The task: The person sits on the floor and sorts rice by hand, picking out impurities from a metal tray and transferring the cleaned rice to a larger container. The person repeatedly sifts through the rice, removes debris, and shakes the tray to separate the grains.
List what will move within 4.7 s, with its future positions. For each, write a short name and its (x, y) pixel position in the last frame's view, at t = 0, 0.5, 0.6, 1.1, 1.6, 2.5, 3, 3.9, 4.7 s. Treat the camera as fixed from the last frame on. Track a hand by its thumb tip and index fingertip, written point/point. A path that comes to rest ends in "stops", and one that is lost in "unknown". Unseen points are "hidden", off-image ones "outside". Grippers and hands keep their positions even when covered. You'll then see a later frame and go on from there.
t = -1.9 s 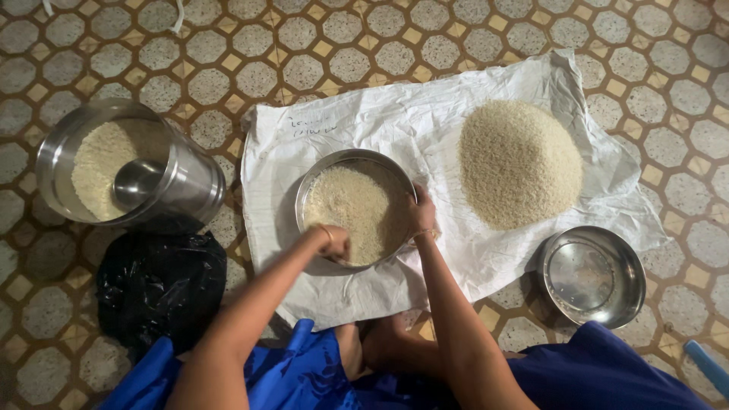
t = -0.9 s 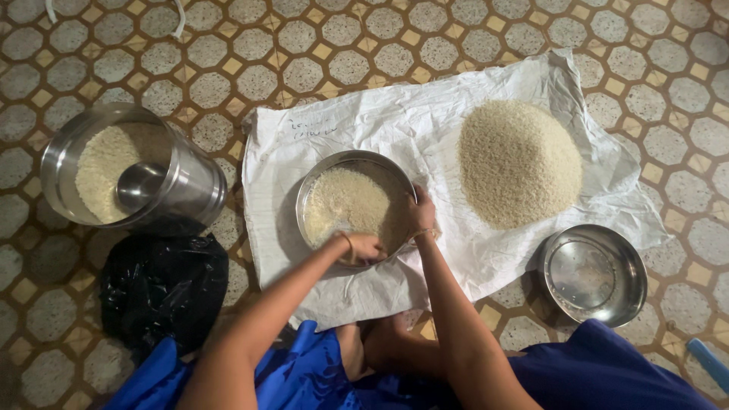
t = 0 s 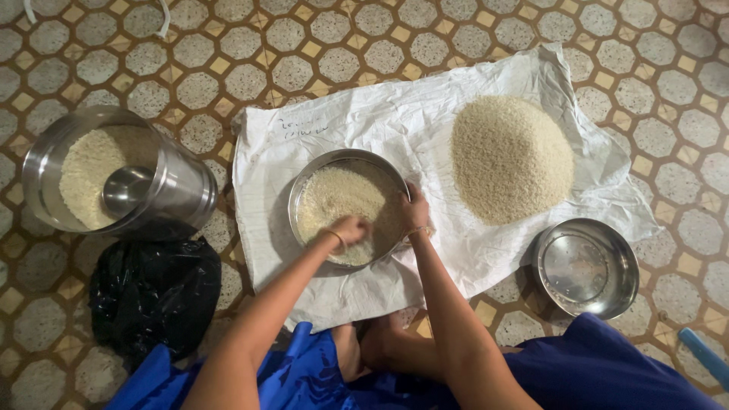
left hand: (365, 234)/(369, 240) (350, 222)/(351, 212) (357, 220)/(360, 218) (324, 186)/(328, 186) (348, 198)/(336, 184) (338, 198)/(345, 199) (337, 199)/(328, 188) (358, 193)/(339, 166) (350, 218)/(355, 213)

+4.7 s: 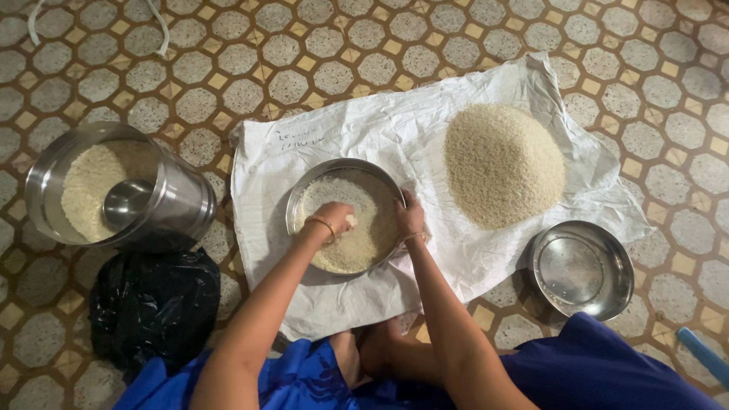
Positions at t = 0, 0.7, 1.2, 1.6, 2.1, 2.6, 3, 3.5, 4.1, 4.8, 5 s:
left hand: (346, 223)/(351, 219) (347, 217)/(329, 197) (352, 212)/(319, 192) (396, 231)/(372, 206) (394, 238)/(378, 208) (369, 228)/(351, 200) (350, 210)/(324, 183) (372, 196)/(351, 175) (353, 223)/(356, 215) (341, 187)/(335, 182) (348, 224)/(337, 232)

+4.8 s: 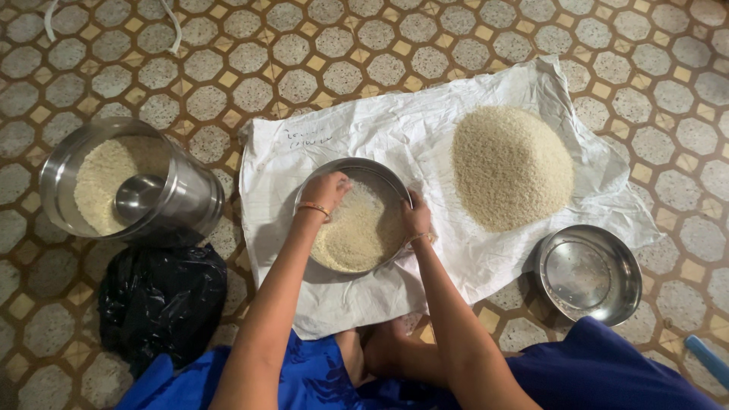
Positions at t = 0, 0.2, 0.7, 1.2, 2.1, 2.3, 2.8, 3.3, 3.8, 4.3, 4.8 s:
left hand: (350, 186)/(344, 181) (356, 223)/(345, 231) (342, 203)/(347, 211) (356, 221)/(360, 235) (363, 208)/(369, 213) (402, 223)/(403, 223) (330, 177)/(337, 177) (379, 228)/(371, 203) (355, 217)/(335, 189) (388, 216)/(370, 202) (393, 227)/(398, 209)

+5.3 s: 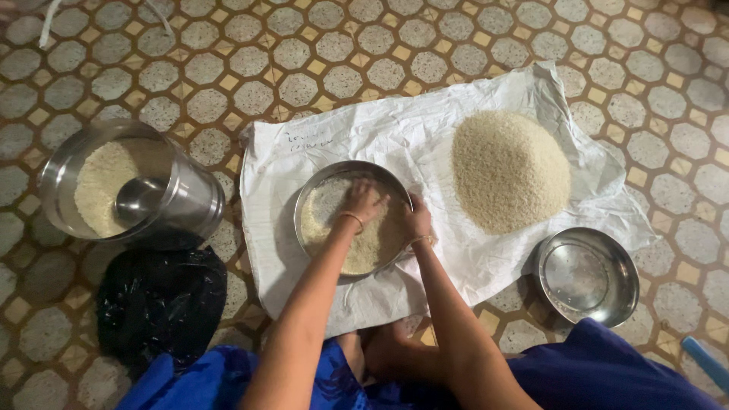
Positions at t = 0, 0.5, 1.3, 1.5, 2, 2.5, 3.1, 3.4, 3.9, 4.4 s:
round metal sieve with rice: (354, 219) (353, 220) (353, 219) (353, 218) (354, 217) (353, 228) (348, 211) (348, 205) (342, 217) (341, 210)
left hand: (388, 198)/(372, 178) (364, 232)/(367, 221) (341, 212)/(343, 211) (365, 231)/(352, 229) (360, 210)/(341, 215) (356, 203)/(349, 208) (301, 202)/(293, 195) (295, 198)/(294, 193) (291, 163)/(285, 176) (327, 174)/(316, 182)
right hand: (404, 202)/(407, 192) (402, 201)/(406, 191) (403, 201)/(407, 190) (403, 200)/(406, 189) (401, 196)/(406, 188) (413, 193)/(421, 182) (399, 210)/(407, 198) (402, 192)/(409, 187) (389, 159)/(385, 170) (390, 179)/(389, 182)

